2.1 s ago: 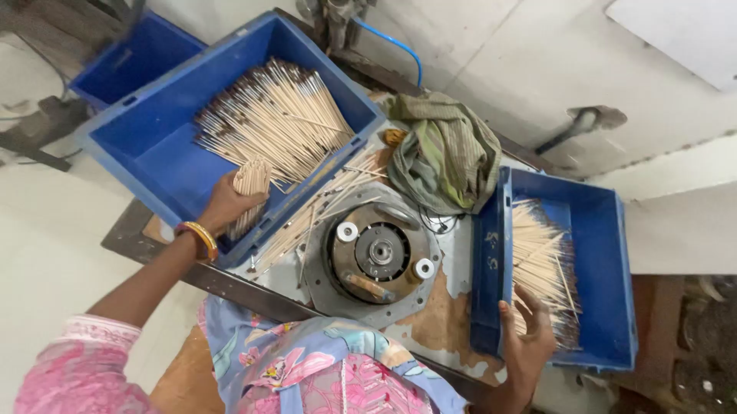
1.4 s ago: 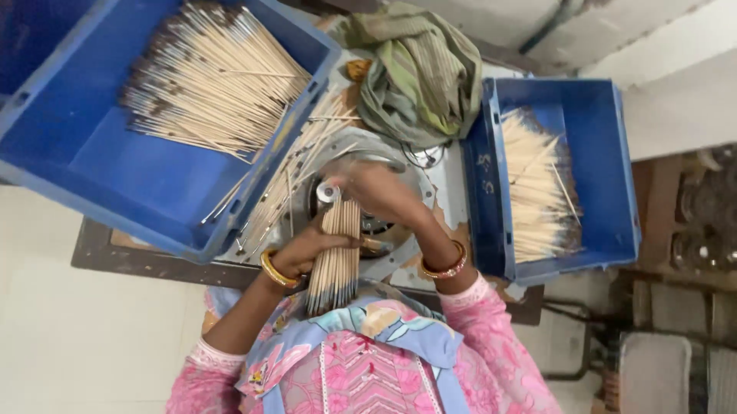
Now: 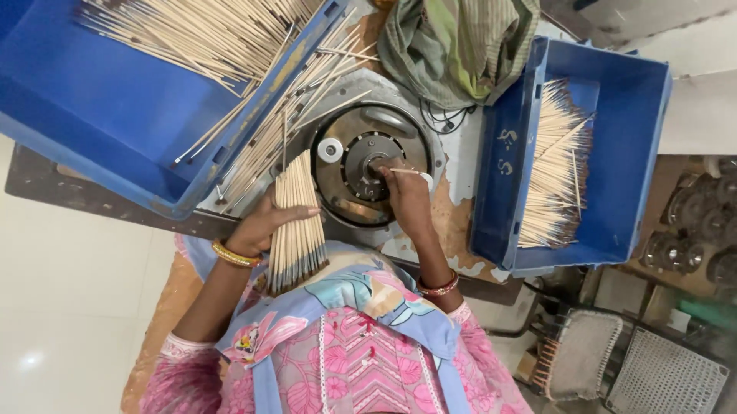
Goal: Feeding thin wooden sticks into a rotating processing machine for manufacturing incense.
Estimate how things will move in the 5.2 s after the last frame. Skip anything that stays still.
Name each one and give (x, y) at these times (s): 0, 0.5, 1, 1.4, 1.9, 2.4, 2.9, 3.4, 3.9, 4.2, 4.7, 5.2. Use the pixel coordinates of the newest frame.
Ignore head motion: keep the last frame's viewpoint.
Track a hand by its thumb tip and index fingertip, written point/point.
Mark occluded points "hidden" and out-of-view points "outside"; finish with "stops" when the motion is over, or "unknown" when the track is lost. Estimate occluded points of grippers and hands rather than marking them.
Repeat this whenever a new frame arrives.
thick bundle of dark-tipped wooden sticks: (296, 224) (303, 200) (310, 210) (308, 213) (325, 209) (295, 217) (315, 211) (309, 218) (300, 217) (307, 214) (297, 213) (313, 211)
small bunch of wooden sticks: (405, 173) (434, 184) (430, 175) (398, 166) (359, 202) (383, 168) (426, 182) (401, 188) (384, 168) (390, 180) (379, 165) (421, 180)
left hand: (312, 212)/(311, 181) (327, 185)/(316, 170) (336, 207)/(326, 169) (334, 193)/(331, 178) (338, 220)/(342, 176) (318, 207)/(307, 178) (342, 209)/(335, 174) (334, 218)/(332, 187) (327, 211)/(312, 173) (334, 217)/(331, 182) (313, 200)/(308, 182) (338, 211)/(335, 176)
right hand: (385, 172)/(387, 173) (427, 194)/(421, 193) (390, 180)/(382, 173) (401, 182)/(403, 170) (378, 206)/(371, 187) (386, 177)/(386, 170) (413, 197)/(411, 184) (379, 189)/(377, 175) (390, 174)/(390, 166) (373, 190)/(375, 172) (394, 177)/(386, 158) (398, 192)/(393, 175)

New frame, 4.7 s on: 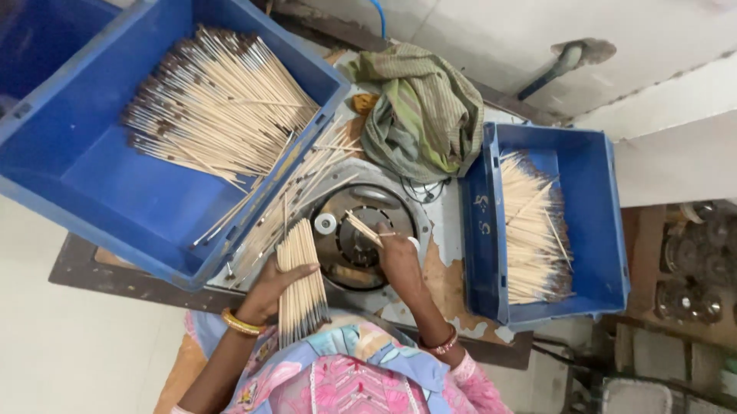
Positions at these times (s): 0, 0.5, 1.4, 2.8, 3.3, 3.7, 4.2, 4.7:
thick bundle of dark-tipped wooden sticks: (301, 282) (314, 278) (306, 273) (318, 276) (300, 281) (311, 277) (306, 279) (303, 279)
small bunch of wooden sticks: (371, 233) (404, 241) (375, 230) (363, 258) (365, 235) (405, 237) (371, 244) (364, 234)
left hand: (314, 268)/(310, 254) (336, 276)/(332, 246) (327, 256)/(319, 243) (338, 280)/(343, 246) (312, 271)/(308, 250) (333, 272)/(326, 239) (331, 275)/(324, 243) (318, 263)/(315, 248)
right hand: (385, 243)/(376, 227) (385, 254)/(380, 239) (391, 247)/(390, 242) (372, 269)/(370, 253) (374, 243)/(370, 232) (390, 252)/(389, 237) (366, 254)/(362, 240) (382, 242)/(377, 225)

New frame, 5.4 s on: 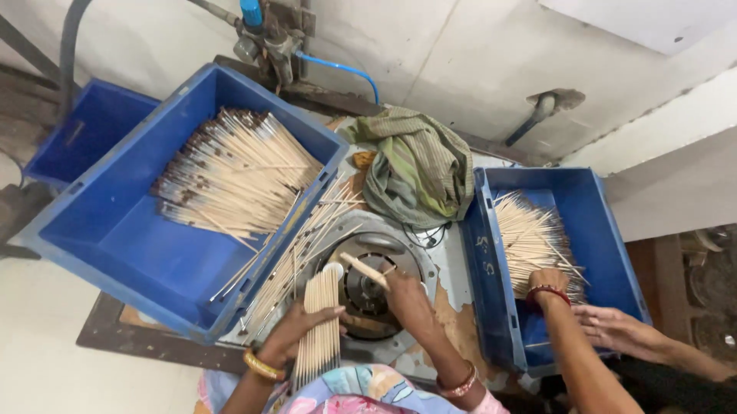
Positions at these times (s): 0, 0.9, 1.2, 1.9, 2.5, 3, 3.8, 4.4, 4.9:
small bunch of wooden sticks: (371, 274) (370, 281) (379, 280) (373, 281) (378, 284) (367, 308) (372, 309) (377, 288) (374, 285)
left hand: (338, 312)/(336, 300) (328, 315)/(320, 288) (332, 323)/(322, 290) (326, 320)/(323, 303) (326, 309)/(323, 294) (348, 328)/(349, 298) (352, 324)/(351, 294) (340, 323)/(332, 295) (332, 318)/(331, 304)
right hand: (391, 289)/(387, 271) (392, 289)/(383, 270) (378, 292)/(373, 278) (389, 285)/(383, 268) (396, 292)/(391, 271) (366, 316)/(370, 305) (379, 317)/(377, 301) (375, 302)/(370, 285) (388, 291)/(383, 273)

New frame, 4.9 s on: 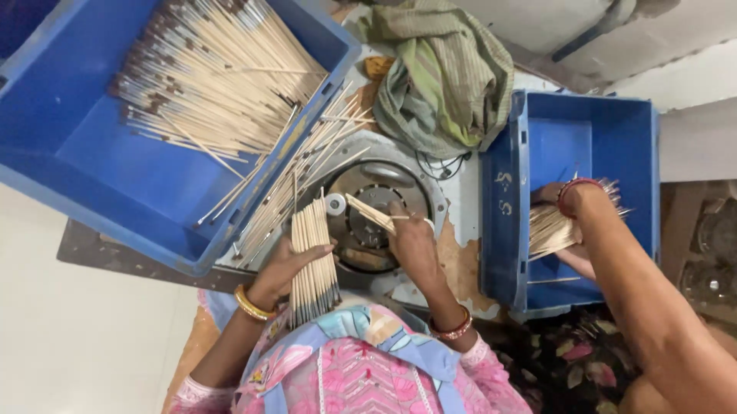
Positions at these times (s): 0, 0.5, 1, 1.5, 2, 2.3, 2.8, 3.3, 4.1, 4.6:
small bunch of wooden sticks: (377, 216) (395, 232) (379, 214) (379, 211) (363, 246) (379, 211) (358, 247) (377, 213) (375, 213) (393, 212)
left hand: (328, 250)/(327, 234) (355, 258)/(353, 232) (333, 255)/(327, 224) (332, 237)/(330, 226) (348, 266)/(351, 234) (336, 249)/(329, 222) (346, 263)/(352, 234) (319, 254)/(316, 239) (317, 253)/(317, 240) (338, 242)/(330, 222)
right hand: (391, 223)/(387, 203) (390, 243)/(389, 221) (379, 224)/(381, 208) (402, 219)/(395, 199) (369, 261)/(370, 238) (400, 219)/(396, 198) (370, 262)/(371, 244) (388, 221)/(386, 205) (390, 223)/(384, 201) (405, 233)/(407, 216)

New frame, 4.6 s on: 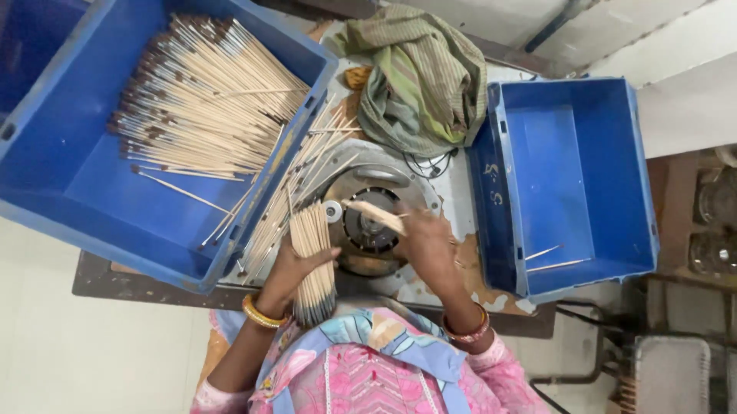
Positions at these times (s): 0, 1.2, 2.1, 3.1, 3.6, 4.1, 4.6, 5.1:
small bunch of wooden sticks: (386, 219) (374, 215) (370, 233) (384, 241) (374, 218) (373, 220) (355, 257) (369, 220)
left hand: (336, 251)/(327, 234) (328, 261)/(324, 241) (338, 266)/(326, 236) (349, 264)/(345, 241) (327, 263)/(322, 244) (329, 249)/(328, 234) (351, 272)/(350, 242) (323, 265)/(320, 251)
right hand: (399, 237)/(399, 220) (382, 232)/(378, 214) (368, 242)/(369, 219) (381, 251)/(382, 232) (382, 233)/(381, 215) (394, 229)/(388, 203) (366, 268)/(363, 245) (384, 228)/(379, 207)

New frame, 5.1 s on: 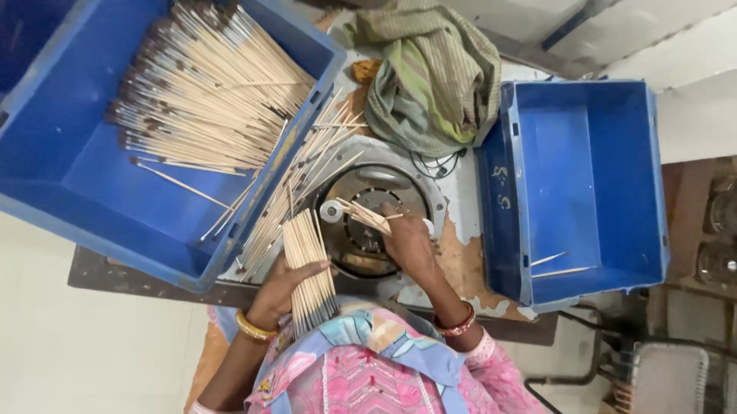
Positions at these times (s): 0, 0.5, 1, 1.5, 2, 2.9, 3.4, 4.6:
thick bundle of dark-tipped wooden sticks: (309, 270) (321, 256) (319, 269) (309, 268) (322, 266) (318, 262) (313, 270) (330, 275)
small bunch of wooden sticks: (372, 220) (395, 219) (370, 242) (379, 223) (389, 246) (405, 228) (400, 225) (393, 244)
left hand: (323, 266)/(321, 250) (342, 252)/(336, 241) (341, 272)/(336, 247) (318, 256)/(322, 248) (348, 268)/(345, 249) (340, 257)/(333, 246) (330, 273)/(329, 253) (356, 284)/(350, 263)
right hand: (388, 229)/(383, 207) (399, 238)/(399, 217) (366, 247)/(368, 228) (389, 231)/(387, 208) (385, 257)/(384, 236) (401, 252)/(400, 227) (388, 241)/(388, 219) (378, 237)/(375, 220)

